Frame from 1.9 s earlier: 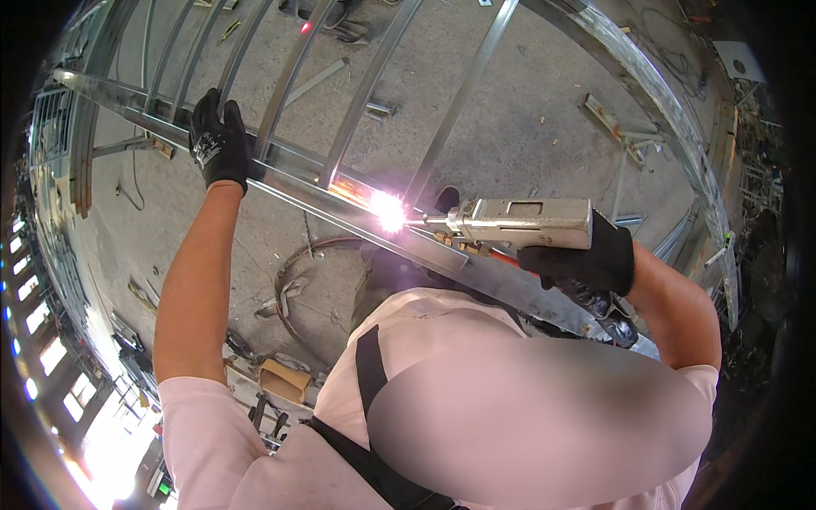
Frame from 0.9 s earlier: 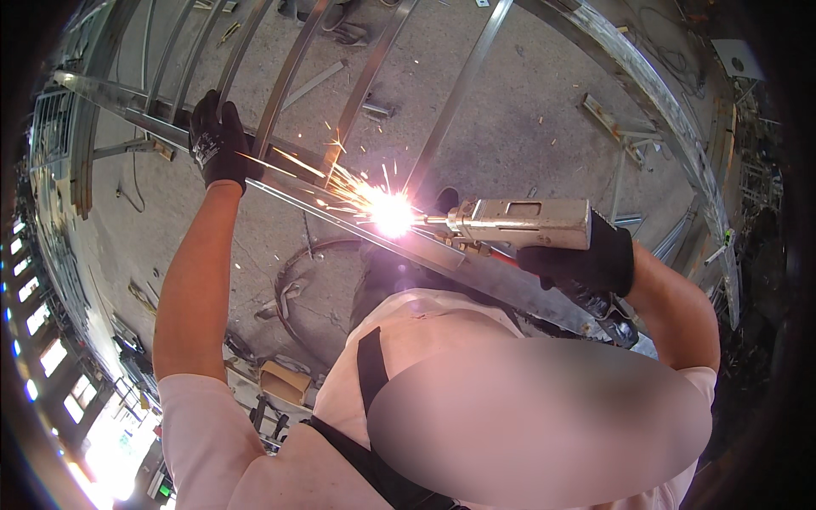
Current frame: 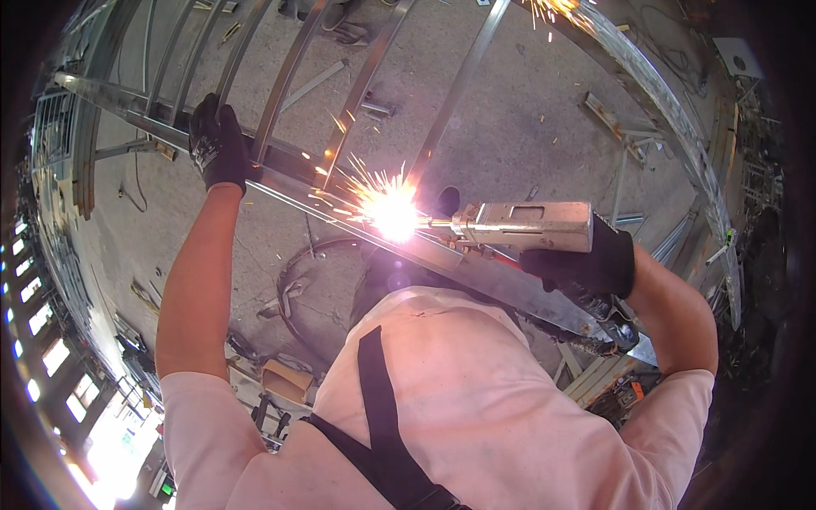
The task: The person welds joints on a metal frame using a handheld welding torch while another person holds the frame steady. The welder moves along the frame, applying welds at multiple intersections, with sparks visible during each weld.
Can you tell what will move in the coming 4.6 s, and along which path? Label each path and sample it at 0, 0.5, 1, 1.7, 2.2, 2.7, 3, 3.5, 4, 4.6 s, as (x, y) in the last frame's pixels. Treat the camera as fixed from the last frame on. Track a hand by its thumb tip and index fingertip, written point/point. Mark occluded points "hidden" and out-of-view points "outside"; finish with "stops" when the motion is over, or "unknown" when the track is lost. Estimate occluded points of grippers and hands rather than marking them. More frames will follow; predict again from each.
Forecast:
silver handheld welding torch: (528, 227) (542, 204) (437, 164) (431, 167) (432, 171) (433, 171) (434, 172) (436, 173) (441, 176) (461, 180)
right hand: (526, 263)/(510, 237) (531, 246)/(517, 219) (430, 210)/(415, 177) (424, 211)/(410, 180) (426, 209)/(412, 178) (426, 212)/(415, 182) (427, 213)/(414, 182) (426, 215)/(408, 175) (431, 215)/(414, 177) (451, 219)/(440, 188)

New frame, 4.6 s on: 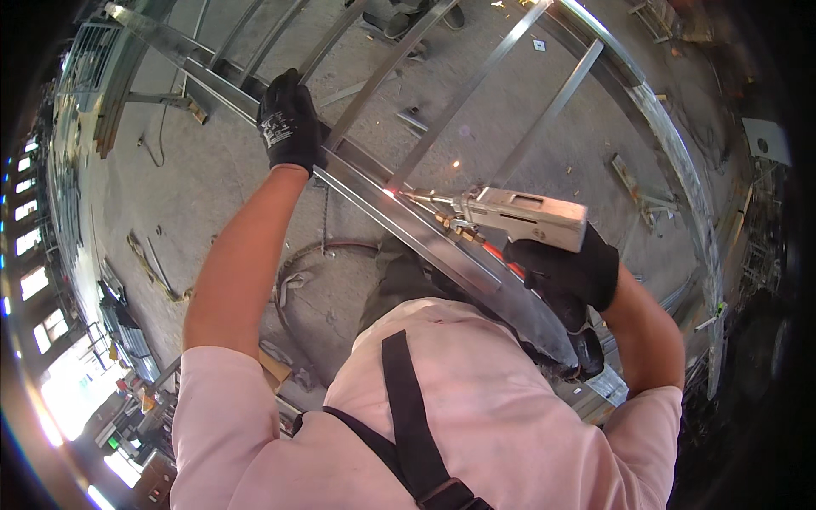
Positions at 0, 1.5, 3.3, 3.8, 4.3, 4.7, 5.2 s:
silver handheld welding torch: (525, 218) (430, 132) (433, 136) (451, 138) (400, 135) (339, 75) (343, 77)
left hand: (301, 88)/(296, 72) (245, 91)/(253, 110) (246, 93)/(238, 113) (250, 91)/(234, 111) (230, 78)/(228, 98) (228, 66)/(239, 90) (225, 69)/(233, 90)
right hand: (515, 250)/(502, 220) (425, 165)/(417, 140) (426, 172)/(415, 141) (445, 173)/(438, 158) (371, 175)/(384, 159) (321, 109)/(337, 93) (329, 105)/(338, 91)

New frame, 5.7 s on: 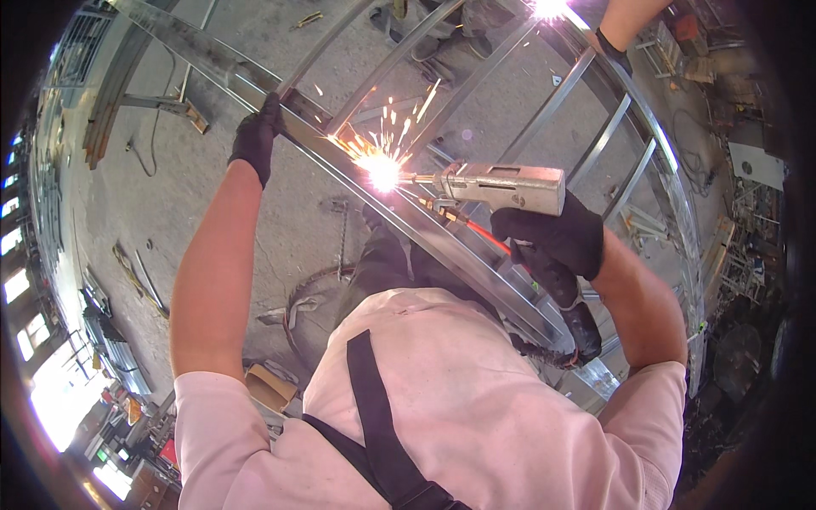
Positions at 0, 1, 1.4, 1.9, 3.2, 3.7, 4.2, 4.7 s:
silver handheld welding torch: (506, 186) (509, 194) (510, 197) (516, 206) (429, 126) (433, 129) stops
left hand: (273, 94)/(282, 120) (269, 93)/(278, 125) (272, 95)/(282, 114) (273, 94)/(281, 119) (256, 85)/(263, 104) stops
right hand: (501, 223)/(482, 196) (503, 231)/(491, 212) (504, 233)/(489, 205) (510, 239)/(494, 210) (423, 160)/(405, 132) (425, 165)/(414, 143) stops

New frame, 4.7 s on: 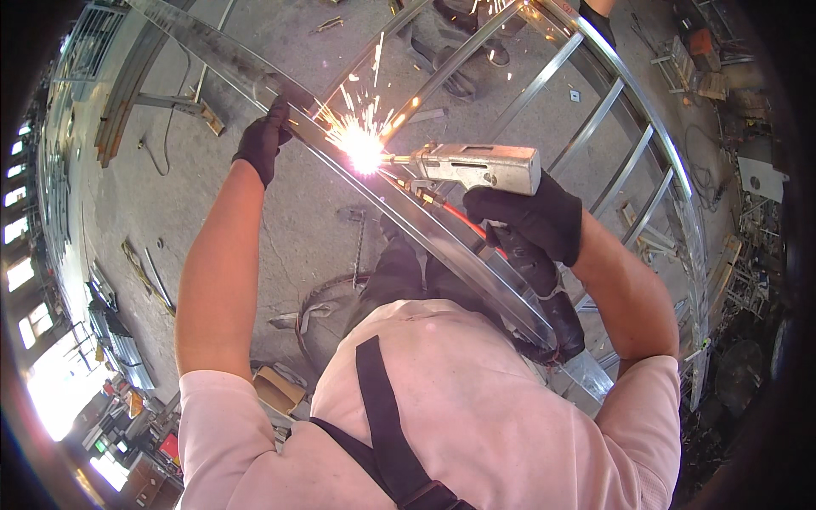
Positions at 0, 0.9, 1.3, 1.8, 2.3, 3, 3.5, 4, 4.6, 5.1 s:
silver handheld welding torch: (481, 167) (511, 166) (404, 102) (397, 100) (400, 105) (404, 109) (407, 111) (429, 118) (608, 272) (613, 321)
ladder-like metal frame: (561, 108) (561, 108) (561, 108) (561, 108) (561, 108) (561, 108) (561, 108) (561, 108) (561, 108) (534, 129)
left hand: (285, 98)/(289, 121) (287, 94)/(296, 115) (278, 86)/(286, 105) (277, 91)/(282, 111) (275, 90)/(284, 110) (272, 95)/(282, 109) (271, 92)/(280, 112) (269, 93)/(277, 117) (387, 79)/(366, 48) (521, 82)/(509, 86)
right hand: (475, 205)/(456, 174) (501, 207)/(492, 194) (388, 137)/(381, 104) (387, 132)/(380, 113) (391, 138)/(383, 117) (394, 142)/(391, 124) (394, 149)/(390, 126) (408, 145)/(406, 127) (580, 282)/(583, 272) (592, 327)/(599, 317)

